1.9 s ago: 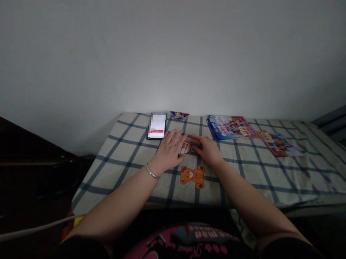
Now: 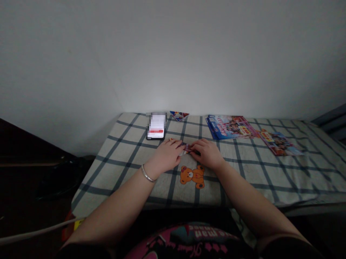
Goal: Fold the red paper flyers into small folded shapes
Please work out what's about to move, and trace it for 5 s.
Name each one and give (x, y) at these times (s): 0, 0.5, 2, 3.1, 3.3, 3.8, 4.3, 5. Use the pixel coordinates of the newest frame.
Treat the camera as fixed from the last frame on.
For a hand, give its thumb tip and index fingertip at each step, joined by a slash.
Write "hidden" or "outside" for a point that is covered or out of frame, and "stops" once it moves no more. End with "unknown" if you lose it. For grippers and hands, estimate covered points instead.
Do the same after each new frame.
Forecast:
left hand: (180, 155)/(185, 147) (181, 151)/(188, 146) (184, 151)/(190, 142) (180, 147)/(186, 136) (182, 148)/(184, 145) (181, 148)/(182, 148) (180, 150)/(186, 147) (182, 155)/(189, 154)
right hand: (191, 152)/(192, 152) (191, 152)/(190, 148) (195, 145)/(195, 137) (196, 147)/(194, 147) (195, 148)/(195, 149) (196, 148)/(195, 144) stops

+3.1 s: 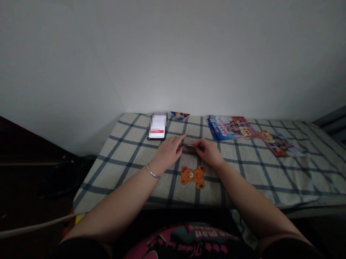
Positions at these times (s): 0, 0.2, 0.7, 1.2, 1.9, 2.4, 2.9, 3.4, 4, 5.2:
left hand: (180, 148)/(186, 136) (183, 148)/(185, 146) (182, 149)/(183, 148) (181, 150)/(187, 147) (183, 156)/(190, 154) (182, 153)/(190, 149) (182, 152)/(190, 149) (183, 151)/(186, 150) (183, 150)/(185, 148) (179, 147)/(180, 141)
right hand: (197, 148)/(195, 147) (196, 149)/(196, 149) (196, 148)/(195, 144) (197, 147)/(195, 147) (197, 147)/(194, 147) (197, 149)/(193, 149) (194, 150)/(193, 151) (196, 148)/(196, 149) (193, 149)/(192, 150) (201, 145)/(202, 146)

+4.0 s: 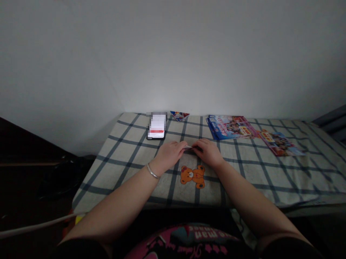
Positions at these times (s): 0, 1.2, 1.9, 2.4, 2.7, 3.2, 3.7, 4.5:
red folded paper flyer: (189, 147) (190, 144) (193, 145) (191, 142) (192, 142) (193, 144) (194, 142) (195, 140)
left hand: (183, 150)/(184, 148) (178, 147)/(179, 141) (192, 160)/(194, 152) (190, 158)/(191, 148) (189, 158)/(193, 153) (190, 159)/(193, 158) (183, 154)/(187, 151) (182, 153)/(184, 148)
right hand: (193, 149)/(192, 149) (200, 144)/(202, 146) (202, 146)/(200, 145) (197, 152)/(194, 154) (202, 147)/(197, 147) (201, 147)/(195, 144) (200, 147)/(197, 146) (193, 151)/(191, 149)

